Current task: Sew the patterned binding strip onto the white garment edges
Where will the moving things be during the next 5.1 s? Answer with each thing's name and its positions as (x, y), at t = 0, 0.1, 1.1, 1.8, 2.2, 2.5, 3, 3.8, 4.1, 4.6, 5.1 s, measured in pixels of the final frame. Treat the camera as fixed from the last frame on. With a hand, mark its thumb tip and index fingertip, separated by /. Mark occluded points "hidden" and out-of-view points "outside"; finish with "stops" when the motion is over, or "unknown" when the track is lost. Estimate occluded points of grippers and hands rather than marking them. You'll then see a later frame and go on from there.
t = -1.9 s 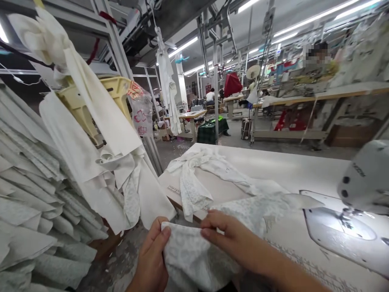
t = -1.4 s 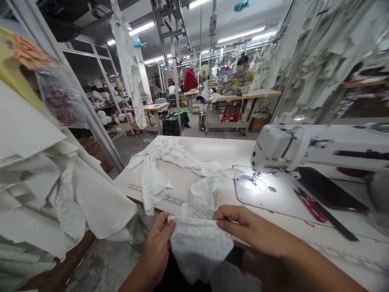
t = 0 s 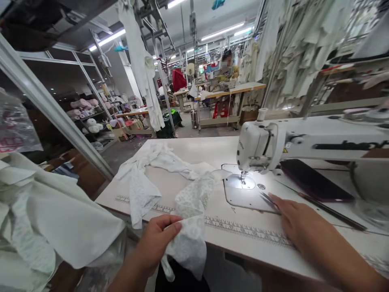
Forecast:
red-handled thread snips: (272, 204) (261, 205) (202, 217) (200, 236) (201, 236) (201, 236) (202, 235) (203, 236) (201, 235) (202, 231) (202, 236)
left hand: (184, 221)/(185, 223) (185, 222)/(186, 223) (189, 225)/(190, 230) (189, 226)/(193, 229) (189, 225)/(193, 226) (189, 227)/(193, 229) (189, 227)/(193, 228) (191, 226)/(195, 229) (191, 223)/(192, 232) stops
right hand: (280, 212)/(269, 198) (267, 208)/(258, 197) (199, 218)/(196, 202) (205, 246)/(194, 224) (206, 247)/(195, 224) (205, 246)/(194, 225) (206, 243)/(195, 222) (207, 243)/(195, 222) (206, 244)/(193, 221) (208, 242)/(196, 217) (208, 250)/(196, 224)

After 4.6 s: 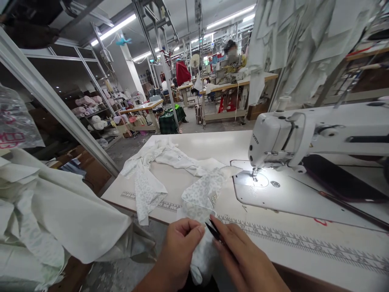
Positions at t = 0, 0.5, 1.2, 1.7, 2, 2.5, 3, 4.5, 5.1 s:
right hand: (219, 243)/(206, 216) (220, 253)/(206, 224) (220, 249)/(206, 225) (222, 250)/(207, 223) (222, 251)/(206, 223) (225, 251)/(212, 225) (224, 248)/(211, 224) (225, 249)/(210, 225) (223, 248)/(208, 226)

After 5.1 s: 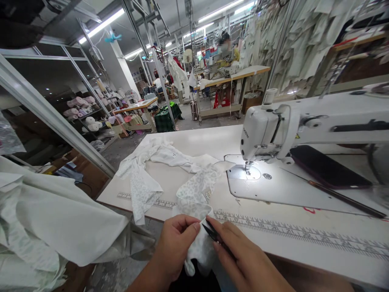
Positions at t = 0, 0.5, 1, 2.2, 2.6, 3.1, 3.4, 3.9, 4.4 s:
red-handled thread snips: (214, 234) (214, 234) (214, 235) (214, 236) (213, 234) (215, 232) (213, 229) (228, 217) (226, 212)
left hand: (201, 223)/(202, 225) (200, 221)/(202, 228) (201, 221)/(202, 228) (203, 222)/(203, 230) (205, 223)/(206, 232) (206, 224)/(210, 229) (206, 225)/(210, 229) (215, 235)/(213, 231) (201, 228)/(201, 221)
right hand: (215, 242)/(201, 221) (218, 243)/(202, 219) (220, 244)/(203, 218) (221, 246)/(205, 218) (225, 247)/(205, 219) (227, 247)/(207, 220) (227, 248)/(206, 221) (223, 221)/(214, 201) (218, 215)/(213, 196)

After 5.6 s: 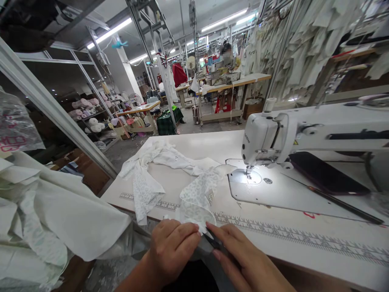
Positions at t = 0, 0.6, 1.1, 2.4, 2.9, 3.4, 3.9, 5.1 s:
left hand: (192, 238)/(199, 236) (194, 233)/(201, 235) (195, 231)/(202, 234) (197, 232)/(202, 238) stops
right hand: (217, 252)/(202, 227) (221, 253)/(204, 227) (222, 253)/(203, 225) (226, 252)/(206, 225) (227, 248)/(206, 223) stops

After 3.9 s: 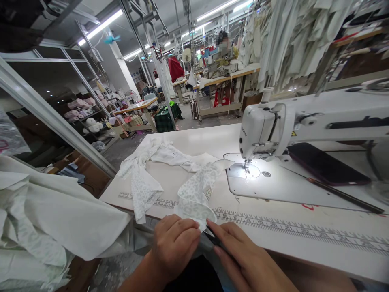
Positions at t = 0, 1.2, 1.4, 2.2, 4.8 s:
left hand: (195, 229)/(200, 234) (196, 229)/(201, 235) (196, 229)/(201, 234) (196, 230)/(201, 234) (199, 237)/(203, 246)
right hand: (223, 246)/(203, 221) (225, 247)/(204, 221) (225, 248)/(205, 221) (224, 246)/(204, 220) (222, 242)/(215, 233)

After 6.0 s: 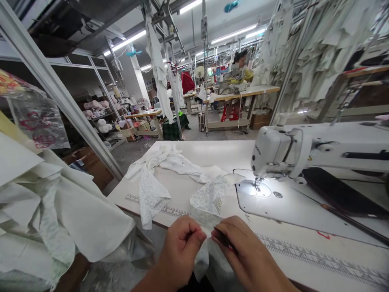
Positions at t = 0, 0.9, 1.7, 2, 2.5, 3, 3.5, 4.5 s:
white patterned fabric strip: (207, 221) (214, 224) (226, 227) (214, 224) stops
red-handled thread snips: (222, 238) (233, 233) (253, 224) (236, 227) (235, 238) (234, 237) (234, 238) (238, 234)
left hand: (203, 230)/(202, 242) (210, 241)/(212, 235) (180, 241)/(183, 250) (214, 246)/(209, 238) (196, 235)/(199, 223) (203, 234)/(205, 217) (202, 235)/(205, 225) (202, 231)/(209, 235)
right hand: (221, 238)/(213, 241) (227, 233)/(223, 241) (236, 217)/(237, 228) (221, 221)/(224, 234) (216, 233)/(223, 247) (214, 231)/(219, 245) (214, 231)/(217, 245) (215, 231)/(217, 243)

